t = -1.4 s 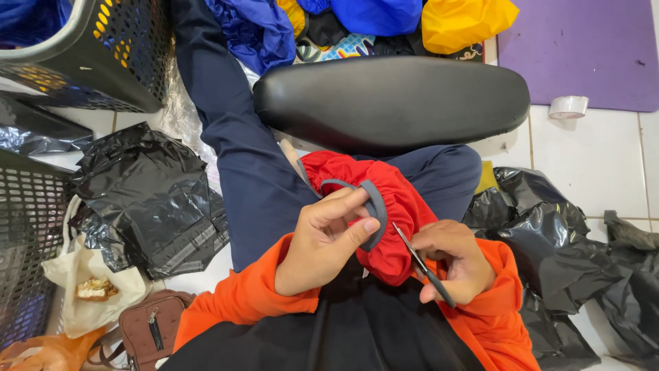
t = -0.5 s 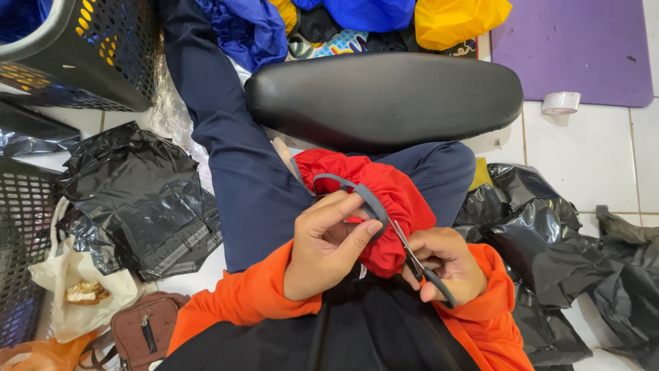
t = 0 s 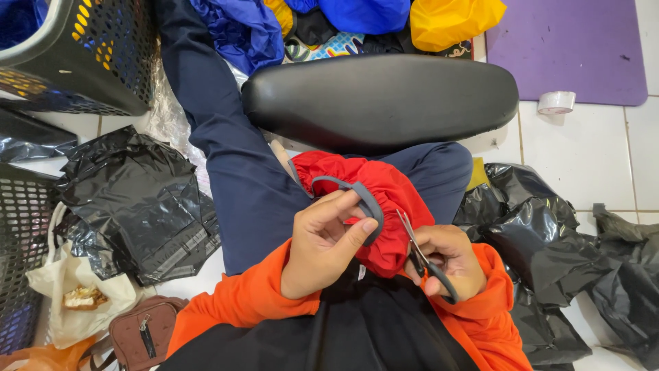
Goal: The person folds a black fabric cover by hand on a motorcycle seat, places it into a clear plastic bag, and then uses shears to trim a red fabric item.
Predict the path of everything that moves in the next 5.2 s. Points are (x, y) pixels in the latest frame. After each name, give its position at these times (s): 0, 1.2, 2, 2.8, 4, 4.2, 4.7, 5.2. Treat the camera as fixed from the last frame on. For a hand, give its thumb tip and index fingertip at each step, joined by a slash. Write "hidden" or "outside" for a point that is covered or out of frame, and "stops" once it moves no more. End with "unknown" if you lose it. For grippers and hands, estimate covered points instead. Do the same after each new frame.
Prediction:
red fabric cover with gray trim: (377, 194) (377, 191) (379, 197) (378, 188) (375, 191) (368, 191) (360, 193) (362, 194)
black-handled scissors: (420, 256) (406, 256) (454, 236) (449, 253) (504, 181) (496, 185) (500, 191) (500, 192)
left hand: (371, 228)/(369, 193) (376, 224)/(370, 185) (368, 225)/(365, 187) (372, 216)/(365, 185) (317, 202)/(316, 197) (310, 194)/(302, 205) (301, 187)/(294, 201) (301, 184)/(294, 201)
right hand: (433, 293)/(401, 255) (397, 286)/(390, 252) (428, 267)/(442, 228) (398, 247)/(407, 230) (450, 189)/(468, 171) (444, 194)/(462, 176) (445, 201)/(461, 183) (450, 202)/(464, 186)

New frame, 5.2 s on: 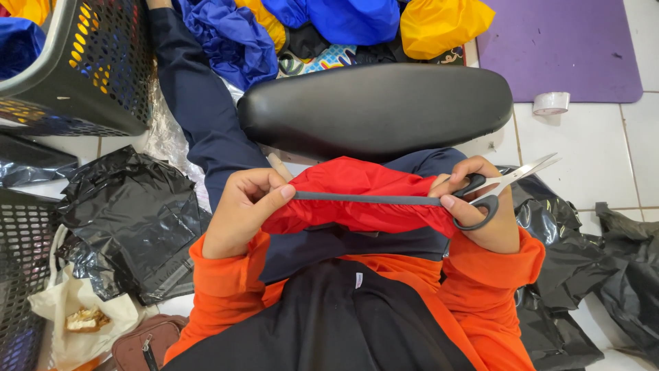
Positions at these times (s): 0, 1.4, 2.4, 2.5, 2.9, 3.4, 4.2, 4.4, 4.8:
red fabric cover with gray trim: (356, 196) (389, 212) (376, 222) (373, 227) (397, 213) (399, 218) stops
black-handled scissors: (492, 188) (568, 199) (513, 202) (453, 204) (556, 176) (584, 196) (549, 183) (545, 183) (523, 176)
left hand: (295, 188)/(289, 205) (344, 207)/(347, 212) (382, 207)/(389, 214) (388, 208)/(393, 214) (350, 228)/(343, 213) (328, 212)/(356, 198) (352, 207)/(370, 210) (354, 199)/(356, 219) (364, 194)/(388, 193)
right hand: (444, 200)/(456, 183) (509, 201)/(548, 179) (440, 222)/(459, 162) (412, 225)/(424, 176) (500, 190)/(536, 169) (523, 197)/(564, 182) (485, 190)/(525, 178) (483, 188)/(522, 177) (473, 180)/(508, 166)

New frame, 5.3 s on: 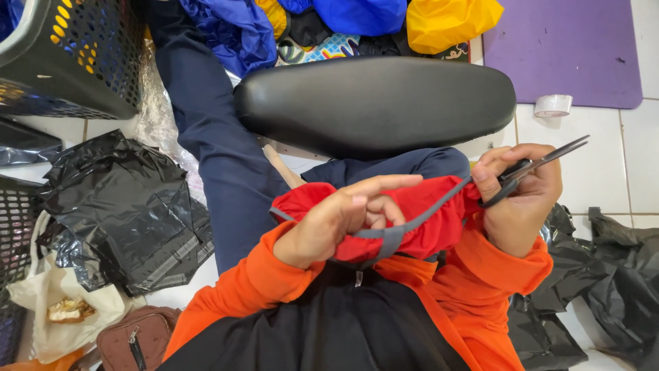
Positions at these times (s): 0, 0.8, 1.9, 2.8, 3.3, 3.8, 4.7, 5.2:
red fabric cover with gray trim: (407, 214) (406, 200) (368, 174) (344, 168) (332, 170) (331, 173) (338, 174) (329, 177)
black-handled scissors: (525, 170) (510, 169) (488, 212) (397, 232) (398, 229) stops
left hand: (364, 202)/(414, 186) (382, 188)/(408, 149) (366, 189)/(369, 142) (379, 211)/(378, 163) (379, 211)/(380, 164) (379, 206)/(381, 163) (383, 201)/(382, 156) (385, 201)/(386, 161)
right hand: (475, 169)/(511, 159) (463, 164)/(500, 153) (442, 235)/(454, 181) (372, 251)/(386, 228) (375, 242)/(392, 234) (373, 242)/(386, 231) (370, 244)/(388, 236) (371, 233)/(396, 232)

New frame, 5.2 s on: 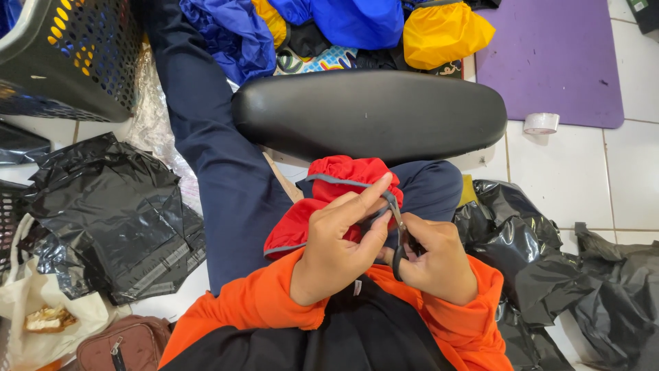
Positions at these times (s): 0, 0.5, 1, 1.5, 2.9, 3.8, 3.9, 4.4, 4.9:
red fabric cover with gray trim: (334, 191) (334, 191) (349, 186) (351, 187) (376, 202) (377, 198) (376, 196) (367, 197) (348, 200)
black-handled scissors: (399, 237) (396, 234) (483, 220) (475, 233) (483, 263) (450, 245) (449, 244) (451, 240) (427, 246)
left hand: (388, 215)/(390, 176) (385, 213)/(388, 174) (374, 209)/(378, 165) (381, 210)/(390, 164) (406, 252)/(415, 217) (403, 223)/(406, 206) (401, 221)/(407, 207) (397, 214)/(406, 205) (389, 214)/(402, 212)
right hand: (373, 246)/(397, 246) (372, 241)/(398, 248) (446, 223)/(444, 206) (430, 218)/(447, 194) (418, 248)/(440, 235) (416, 220)/(420, 218) (418, 213)/(423, 215) (408, 227)/(418, 212) (392, 249)/(404, 224)

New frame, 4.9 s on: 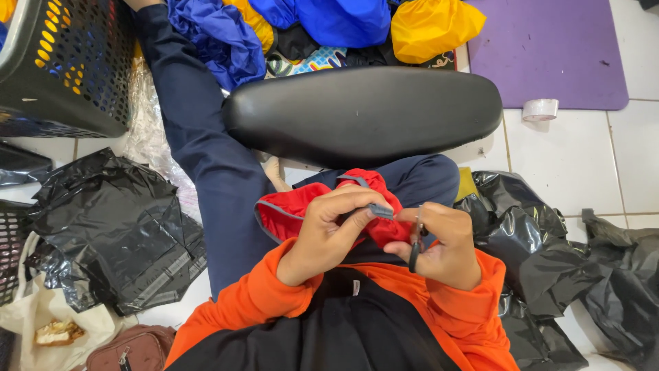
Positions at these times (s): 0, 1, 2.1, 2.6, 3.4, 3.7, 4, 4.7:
red fabric cover with gray trim: (335, 198) (319, 200) (299, 204) (298, 202) (309, 203) (326, 200) (345, 203) (340, 196)
black-handled scissors: (417, 239) (403, 240) (398, 230) (392, 219) (453, 232) (434, 239) (475, 242) (421, 231)
left hand: (376, 209)/(389, 207) (379, 210)/(391, 208) (375, 203)/(382, 197) (370, 199)/(374, 193) (377, 208)/(378, 200) (380, 221)/(386, 208) (382, 227)/(385, 195) (378, 234)/(386, 226)
right hand: (383, 244)/(394, 218) (375, 250)/(397, 243) (380, 237)/(398, 222) (380, 227)/(394, 211) (405, 235)/(423, 202) (392, 224)/(414, 196) (430, 203)/(460, 206) (383, 235)/(390, 197)

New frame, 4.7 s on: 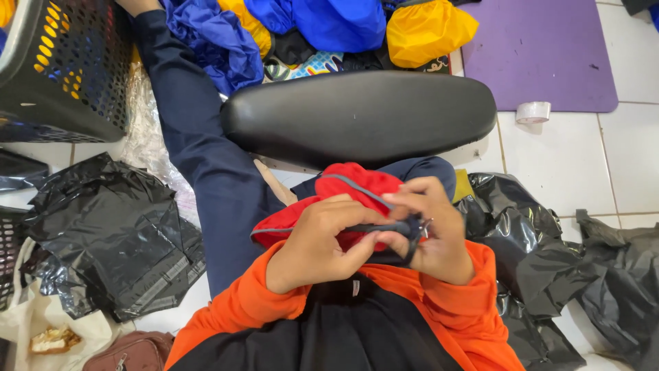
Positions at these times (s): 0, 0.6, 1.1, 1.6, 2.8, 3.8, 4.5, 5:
red fabric cover with gray trim: (340, 196) (405, 218) (403, 208) (384, 202) (404, 231) (438, 216) (442, 205) (325, 175)
black-handled scissors: (420, 231) (560, 221) (587, 210) (445, 226) (594, 230) (628, 234) (612, 225) (420, 238)
left hand: (378, 234)/(386, 226) (358, 226)/(359, 221) (321, 220)/(325, 222) (362, 220)/(381, 213) (277, 226)/(287, 235) (334, 211)/(315, 232) (343, 218)/(351, 196) (362, 204)/(372, 173)
right hand: (382, 235)/(389, 196) (510, 211)/(544, 180) (549, 182)/(597, 163) (395, 235)/(416, 174) (565, 222)/(594, 187) (629, 208)/(638, 199) (621, 195)/(650, 200) (373, 225)/(392, 199)

